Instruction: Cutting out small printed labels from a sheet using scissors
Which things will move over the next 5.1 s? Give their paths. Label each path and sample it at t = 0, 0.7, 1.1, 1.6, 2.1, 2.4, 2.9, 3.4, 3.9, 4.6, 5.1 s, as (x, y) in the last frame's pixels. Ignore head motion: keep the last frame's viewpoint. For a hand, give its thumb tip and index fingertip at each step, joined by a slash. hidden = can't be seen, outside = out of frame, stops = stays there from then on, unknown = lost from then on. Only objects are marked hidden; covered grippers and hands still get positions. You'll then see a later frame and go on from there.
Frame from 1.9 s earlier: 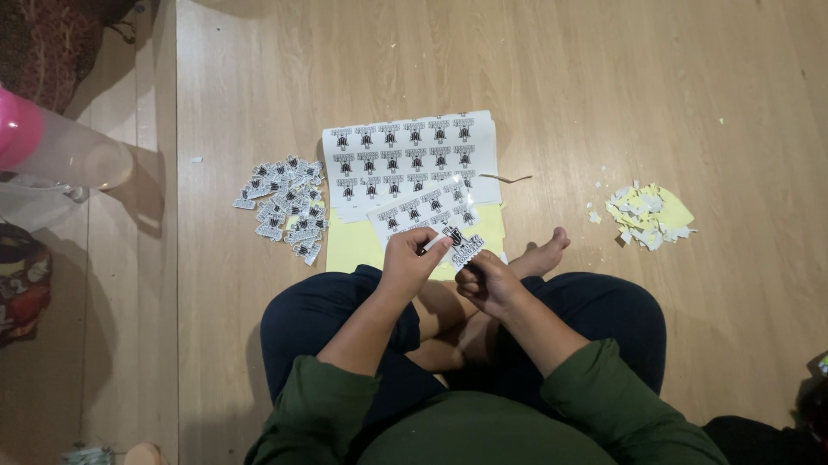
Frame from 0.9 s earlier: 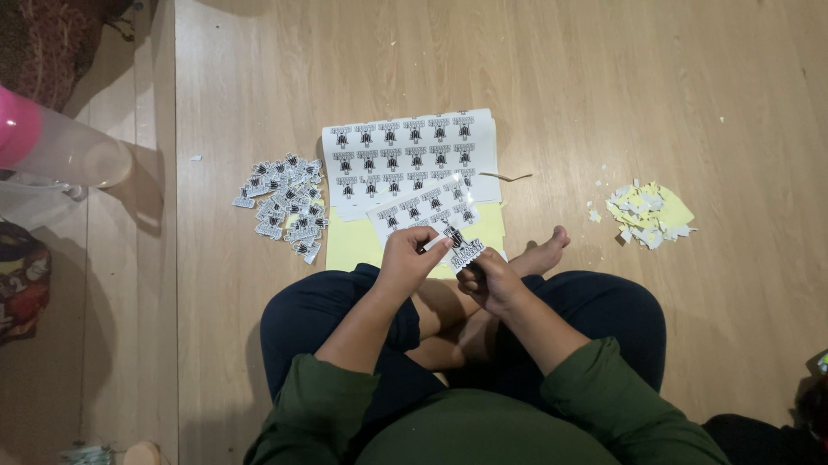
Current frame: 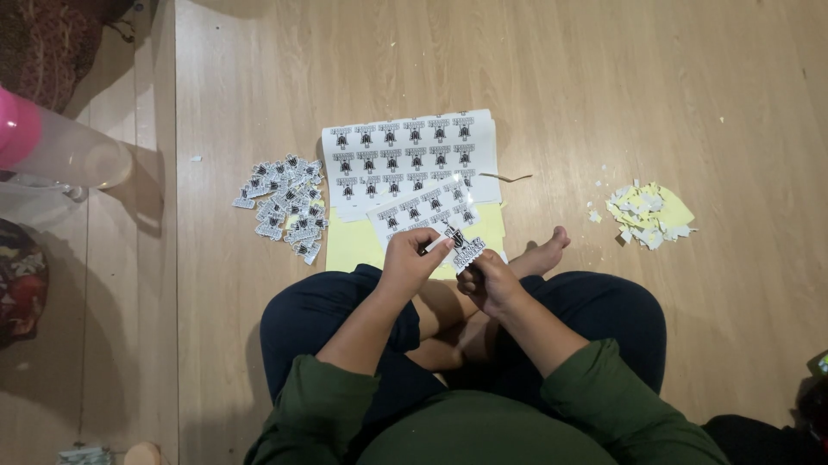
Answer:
small black scissors: (471, 266) (470, 257) (464, 244) (463, 246) (462, 245) (462, 245) (471, 234) (462, 239) (464, 237) (474, 242) (491, 220)
single printed label piece: (459, 245) (452, 248) (448, 247) (452, 252) (453, 253) (454, 252) (450, 256) (447, 251) (446, 261) (449, 255) (454, 237)
left hand: (451, 243)/(442, 258) (446, 242)/(439, 250) (442, 241)/(433, 249) (447, 245)/(437, 254) (447, 246)/(438, 255) (448, 246)/(438, 255) (447, 252)/(440, 251) (442, 247)/(436, 248) (452, 250)/(442, 251) (451, 245)/(446, 241) (468, 258)/(452, 257)
right hand: (468, 250)/(476, 267) (470, 247)/(472, 261) (471, 245)/(472, 259) (469, 245)/(469, 260) (470, 245)/(471, 262) (469, 246)/(471, 262) (477, 230)/(464, 238) (450, 251)/(452, 244) (455, 245)/(457, 249) (457, 246)/(460, 242) (474, 226)/(479, 231)

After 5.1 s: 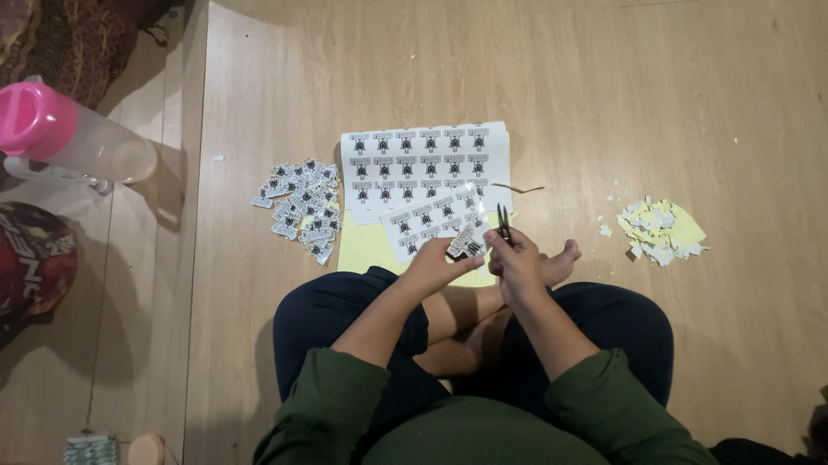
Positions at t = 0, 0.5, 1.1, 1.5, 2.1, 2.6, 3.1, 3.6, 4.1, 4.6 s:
small black scissors: (505, 229) (475, 242) (466, 248) stops
single printed label piece: (467, 243) (439, 217) (440, 220) (442, 220) (443, 225) (443, 225) (445, 225) (444, 225) (448, 215) (447, 218)
left hand: (480, 264)/(464, 263) (451, 227)/(455, 243) (449, 227)/(455, 238) (452, 231)/(456, 241) (456, 232)/(462, 246) (456, 234)/(461, 248) (454, 234)/(459, 247) (455, 233)/(460, 246) (451, 230)/(452, 243) (455, 232)/(460, 244)
right hand: (488, 233)/(492, 239) (484, 239)/(467, 252) (474, 243)/(465, 263) stops

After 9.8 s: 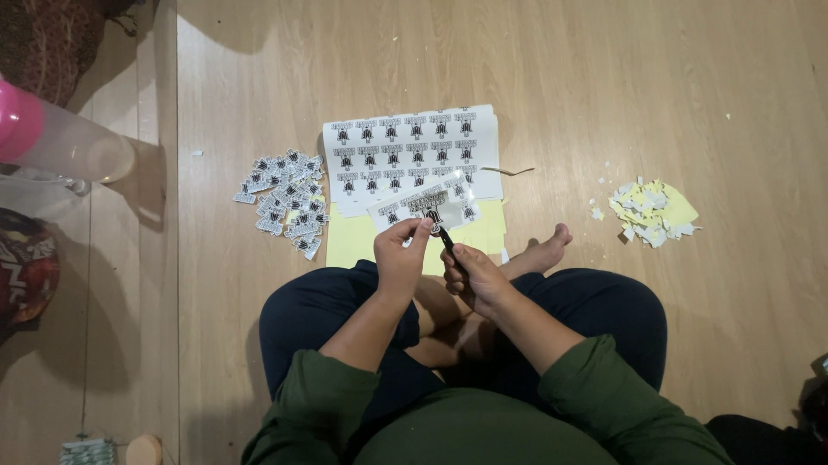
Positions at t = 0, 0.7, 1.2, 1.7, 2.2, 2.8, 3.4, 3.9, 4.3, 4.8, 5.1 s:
single printed label piece: (432, 209) (431, 209) (430, 209) (429, 209) (429, 209) (431, 210) (433, 211) (436, 214) (436, 230) stops
left hand: (429, 221)/(436, 227) (429, 222)/(435, 228) (427, 223)/(433, 227) (427, 223)/(433, 228) (428, 223)/(435, 229) (429, 223)/(436, 229) (443, 227)/(439, 240) (432, 218)/(418, 210) (448, 235)/(425, 253) (444, 232)/(407, 253) (443, 237)/(405, 255)

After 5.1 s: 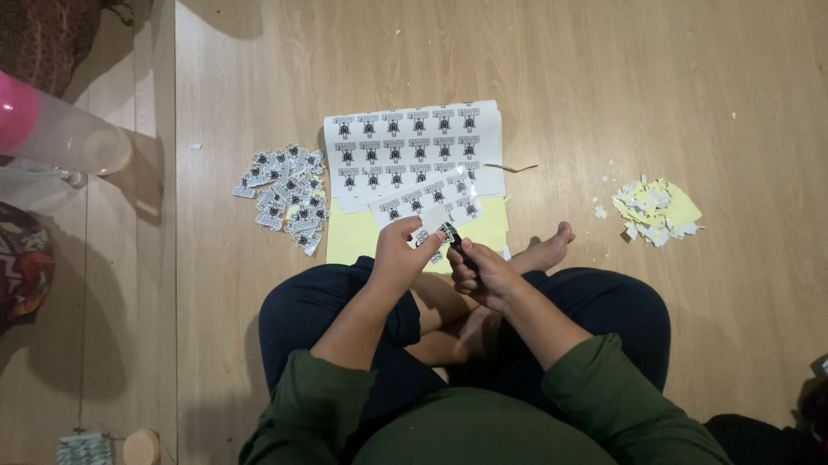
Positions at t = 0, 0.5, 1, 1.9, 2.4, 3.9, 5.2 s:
small black scissors: (459, 245) (459, 247) (459, 247) (459, 249) (458, 249) (447, 236) (443, 240)
single printed label piece: (435, 230) (438, 231) (440, 230) (439, 232) (440, 232) (417, 204) (424, 210)
left hand: (445, 236)/(406, 254) (449, 236)/(411, 253) (452, 239)/(422, 256) (451, 239)/(423, 256) (452, 237)/(414, 253) (419, 207)/(412, 219) (428, 218)/(414, 229)

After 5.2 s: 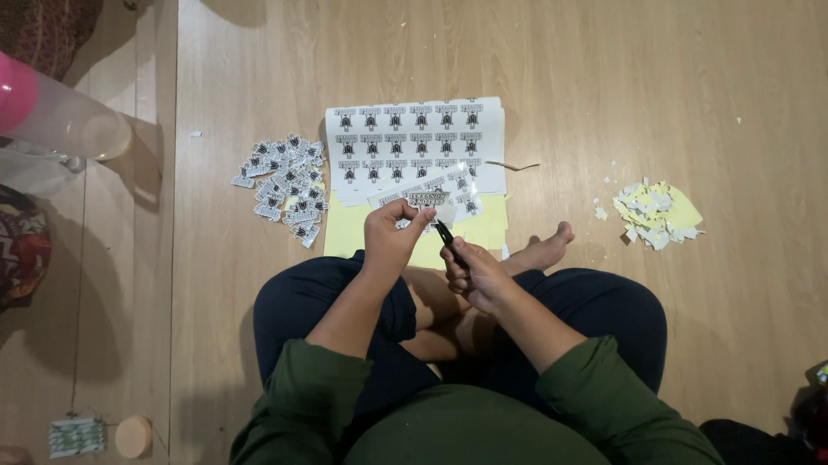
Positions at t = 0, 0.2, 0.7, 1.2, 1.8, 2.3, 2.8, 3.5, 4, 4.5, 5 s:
left hand: (432, 214)/(418, 226) (432, 214)/(419, 226) (432, 214)/(419, 228) (431, 214)/(419, 228) (431, 213)/(419, 228) (430, 214)/(420, 230) (432, 215)/(419, 231) (435, 215)/(424, 231) (439, 217)/(430, 235) stops

